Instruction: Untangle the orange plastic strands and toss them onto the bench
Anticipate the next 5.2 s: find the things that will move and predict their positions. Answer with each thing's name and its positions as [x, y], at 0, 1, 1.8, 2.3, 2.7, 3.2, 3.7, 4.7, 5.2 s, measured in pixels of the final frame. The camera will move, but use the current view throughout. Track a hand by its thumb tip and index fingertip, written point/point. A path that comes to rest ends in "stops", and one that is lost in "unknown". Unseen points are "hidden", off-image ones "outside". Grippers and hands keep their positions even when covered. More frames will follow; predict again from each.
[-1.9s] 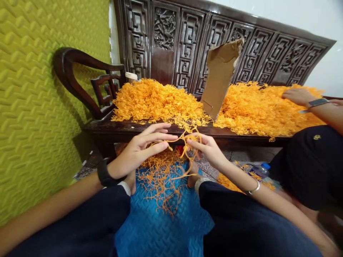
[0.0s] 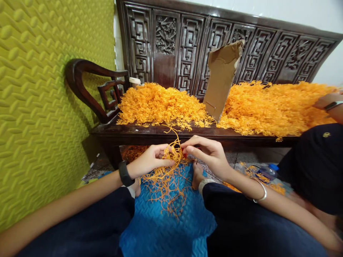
branched orange plastic strands: [173, 153] [173, 154] [174, 154] [173, 155] [172, 155] [173, 154] [173, 154] [173, 152] [185, 153]
left hand: [177, 165]/[178, 157] [177, 164]/[176, 159] [178, 164]/[177, 158] [178, 165]/[177, 160] [177, 165]/[177, 158] [177, 165]/[178, 158] [178, 165]/[178, 158] [178, 160]/[178, 154] [193, 169]/[189, 164]
right hand: [188, 150]/[182, 149] [183, 169]/[186, 160] [184, 167]/[188, 156] [189, 145]/[189, 163] [181, 183]/[186, 152] [180, 163]/[186, 148] [186, 141]/[191, 145] [184, 145]/[187, 148] [182, 159]/[179, 147]

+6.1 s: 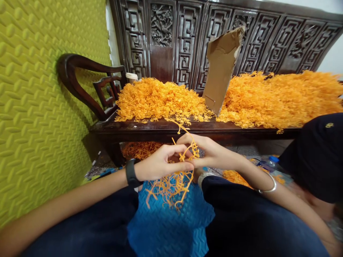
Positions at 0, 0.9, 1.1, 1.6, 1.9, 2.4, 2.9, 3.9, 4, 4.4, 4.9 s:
branched orange plastic strands: [186, 161] [184, 160] [185, 173] [192, 175] [185, 164] [186, 177] [183, 177] [180, 172] [179, 171] [183, 157] [183, 175]
left hand: [193, 168]/[190, 164] [190, 161]/[181, 164] [196, 175]/[188, 172] [208, 178]/[199, 172] [200, 160]/[188, 165] [201, 176]/[189, 176] [198, 173]/[191, 172] [195, 162]/[189, 160] [194, 164]/[185, 162] [174, 159]/[179, 163] [198, 172]/[186, 171]
right hand: [186, 165]/[179, 152] [191, 150]/[183, 136] [186, 173]/[189, 174] [202, 191]/[184, 178] [185, 161]/[188, 164] [190, 176]/[195, 179] [183, 180]/[181, 171] [176, 174]/[165, 169] [178, 173]/[168, 170] [192, 150]/[192, 148] [183, 182]/[185, 176]

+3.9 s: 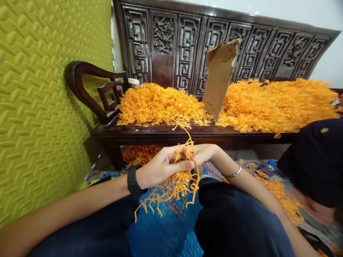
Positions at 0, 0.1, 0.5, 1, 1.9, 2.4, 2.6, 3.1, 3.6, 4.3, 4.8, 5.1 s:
branched orange plastic strands: [183, 173] [182, 172] [186, 159] [186, 176] [172, 159] [166, 154] [166, 161] [173, 173] [168, 176] [172, 172] [154, 134] [159, 141]
left hand: [197, 164]/[192, 162] [197, 165]/[188, 164] [176, 161]/[182, 165] [201, 173]/[189, 172] [185, 159]/[173, 153] [185, 165]/[182, 150] [186, 177]/[179, 171] [189, 197]/[177, 198] [177, 181]/[173, 186] [193, 189]/[185, 196] [170, 137]/[168, 145] [172, 124]/[171, 131]
right hand: [180, 175]/[168, 171] [181, 174]/[171, 172] [194, 152]/[193, 151] [187, 183]/[187, 178] [176, 154]/[182, 152] [184, 154]/[187, 153] [191, 163]/[192, 162] [204, 190]/[200, 189] [192, 194]/[186, 198] [195, 193]/[217, 202] [205, 191]/[204, 196] [192, 112]/[194, 100]

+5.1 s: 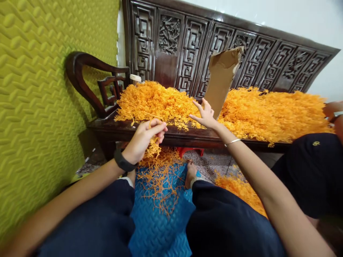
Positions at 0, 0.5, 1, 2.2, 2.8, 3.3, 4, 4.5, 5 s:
branched orange plastic strands: [153, 141] [159, 141] [159, 147] [160, 148] [135, 146] [153, 148] [154, 142] [153, 144] [143, 138]
left hand: [168, 126]/[166, 133] [156, 121]/[164, 123] [166, 130]/[170, 127] [166, 155]/[165, 154] [156, 138]/[142, 147] [151, 126]/[162, 140] [148, 124]/[163, 133] [159, 132]/[162, 145] [158, 141]/[153, 148]
right hand: [189, 116]/[192, 104] [178, 135]/[174, 144] [168, 150]/[158, 147] [164, 169]/[164, 169] [182, 170]/[194, 180] [188, 114]/[187, 104] [167, 123]/[160, 136] [165, 132]/[162, 146] [185, 146]/[192, 160]

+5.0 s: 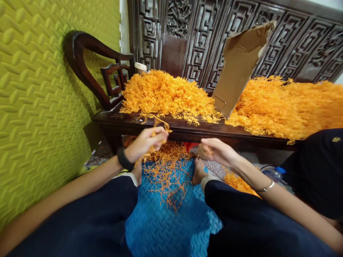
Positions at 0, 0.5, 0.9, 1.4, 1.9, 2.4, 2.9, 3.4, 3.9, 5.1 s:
branched orange plastic strands: [155, 132] [166, 140] [168, 137] [167, 138] [169, 147] [173, 152] [175, 162] [175, 156] [168, 141] hidden
small orange plastic sprig: hidden hidden hidden hidden hidden hidden [192, 160] [217, 132] hidden hidden
left hand: [173, 136]/[166, 143] [173, 123]/[178, 129] [175, 124]/[178, 128] [172, 119]/[178, 125] [182, 132]/[177, 138] [183, 159]/[178, 148] [187, 167]/[184, 168] [182, 155]/[177, 155] [173, 141]/[172, 130] [167, 149]/[169, 148]
right hand: [202, 141]/[210, 157] [212, 91]/[209, 84] [200, 105]/[187, 116] [180, 130]/[168, 134] [179, 134]/[180, 148] [189, 136]/[186, 151] [191, 145]/[188, 162] [220, 125]/[215, 131] [195, 102]/[193, 107] [174, 162]/[174, 164]

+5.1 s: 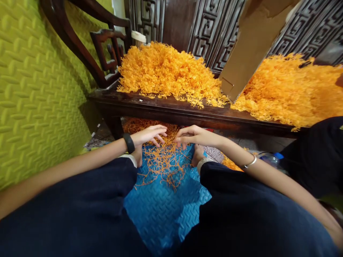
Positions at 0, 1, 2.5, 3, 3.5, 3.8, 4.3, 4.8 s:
left hand: [168, 130]/[170, 130] [154, 135]/[154, 128] unknown
right hand: [176, 142]/[175, 145] [202, 157]/[198, 161] [152, 152]/[148, 149] [155, 158]/[151, 156] [161, 160]/[156, 158] [156, 160]/[152, 159] [159, 167]/[157, 166] [163, 171]/[163, 169]

